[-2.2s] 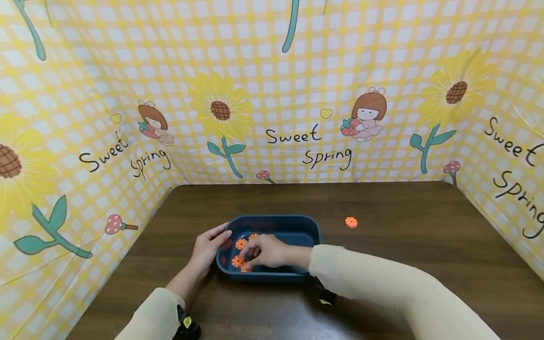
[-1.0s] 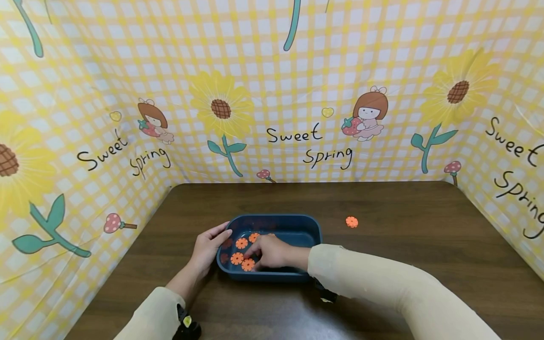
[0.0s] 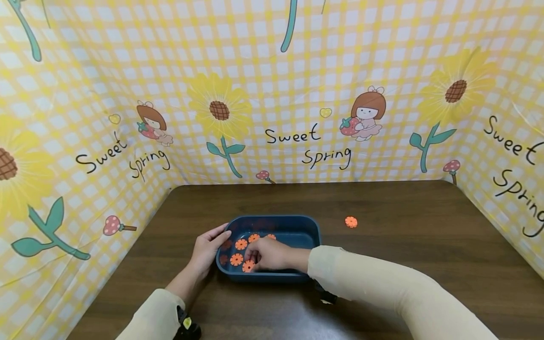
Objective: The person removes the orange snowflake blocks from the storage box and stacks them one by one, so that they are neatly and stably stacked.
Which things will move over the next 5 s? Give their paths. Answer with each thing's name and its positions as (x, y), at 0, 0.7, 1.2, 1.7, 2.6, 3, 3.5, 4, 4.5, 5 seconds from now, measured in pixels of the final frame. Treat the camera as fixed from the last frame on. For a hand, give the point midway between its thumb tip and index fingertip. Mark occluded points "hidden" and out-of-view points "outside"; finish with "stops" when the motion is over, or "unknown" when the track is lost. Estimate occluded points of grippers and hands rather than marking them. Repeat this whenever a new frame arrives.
orange snowflake block: (248, 266) (253, 260) (260, 249) (273, 231) (305, 211) (325, 206) (350, 209) (353, 215) (353, 219) (351, 220)
right hand: (240, 265) (242, 252) (249, 241) (264, 228) (296, 210) (315, 205) (339, 208) (344, 213) (343, 216) (342, 219)

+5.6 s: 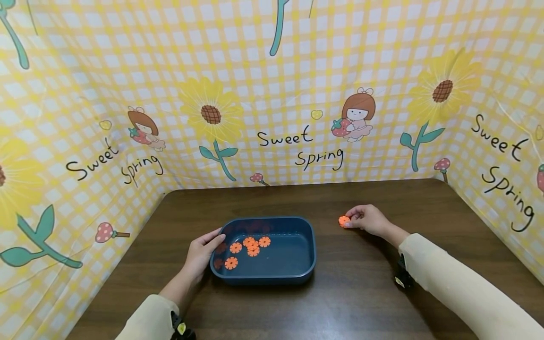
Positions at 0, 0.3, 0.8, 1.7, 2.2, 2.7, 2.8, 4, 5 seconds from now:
orange snowflake block: (264, 242) (264, 242) (264, 242) (264, 242) (264, 242) (264, 242) (264, 243) (264, 246) (271, 225)
right hand: (336, 220) (336, 211) (309, 203) (247, 232) (246, 241) (251, 243) (252, 243) (254, 245) (260, 225)

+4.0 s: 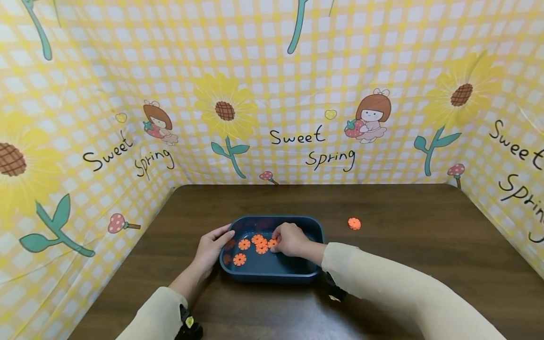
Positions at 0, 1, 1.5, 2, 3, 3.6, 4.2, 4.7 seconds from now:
orange snowflake block: (273, 245) (281, 223) (304, 210) (335, 207) (355, 218) stops
right hand: (263, 243) (270, 223) (294, 211) (324, 208) (345, 217) stops

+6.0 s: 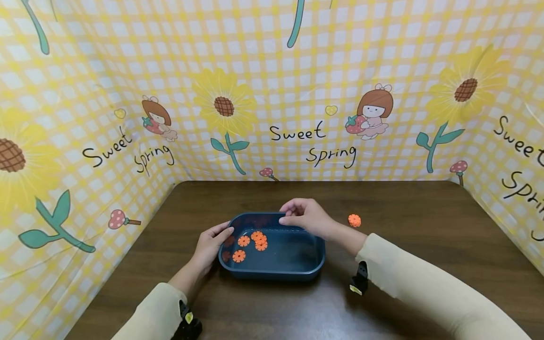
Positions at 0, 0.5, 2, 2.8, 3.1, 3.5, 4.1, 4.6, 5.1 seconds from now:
right hand: (271, 215) (254, 228) (252, 241) (253, 244) (254, 245) (256, 247) stops

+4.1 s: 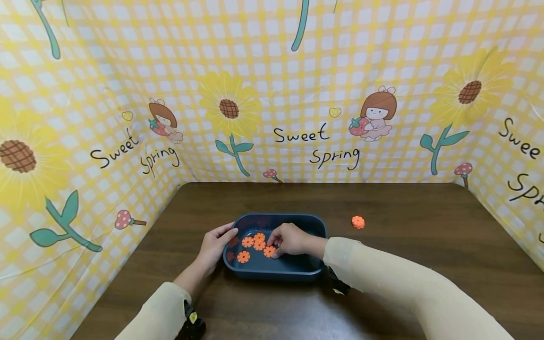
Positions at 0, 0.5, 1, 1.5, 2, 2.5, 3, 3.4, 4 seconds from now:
orange snowflake block: (269, 251) (270, 252) (271, 251) (270, 251) (270, 249) (274, 239) (287, 223) (301, 214) (332, 210)
right hand: (261, 250) (260, 249) (261, 250) (261, 249) (261, 246) (263, 233) (275, 217) (291, 211) (321, 208)

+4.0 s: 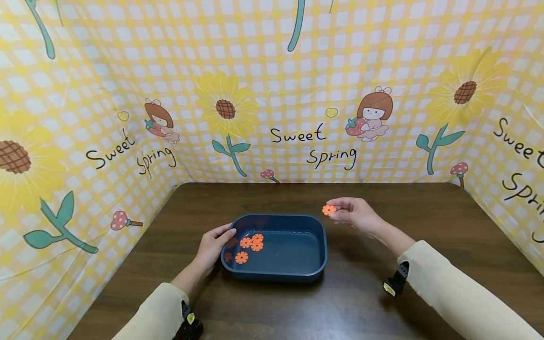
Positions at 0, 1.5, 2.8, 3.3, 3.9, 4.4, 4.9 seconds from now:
orange snowflake block: (329, 210) (354, 218) stops
right hand: (318, 208) (344, 216) (345, 219) (345, 214) (341, 202) (323, 200) (287, 206)

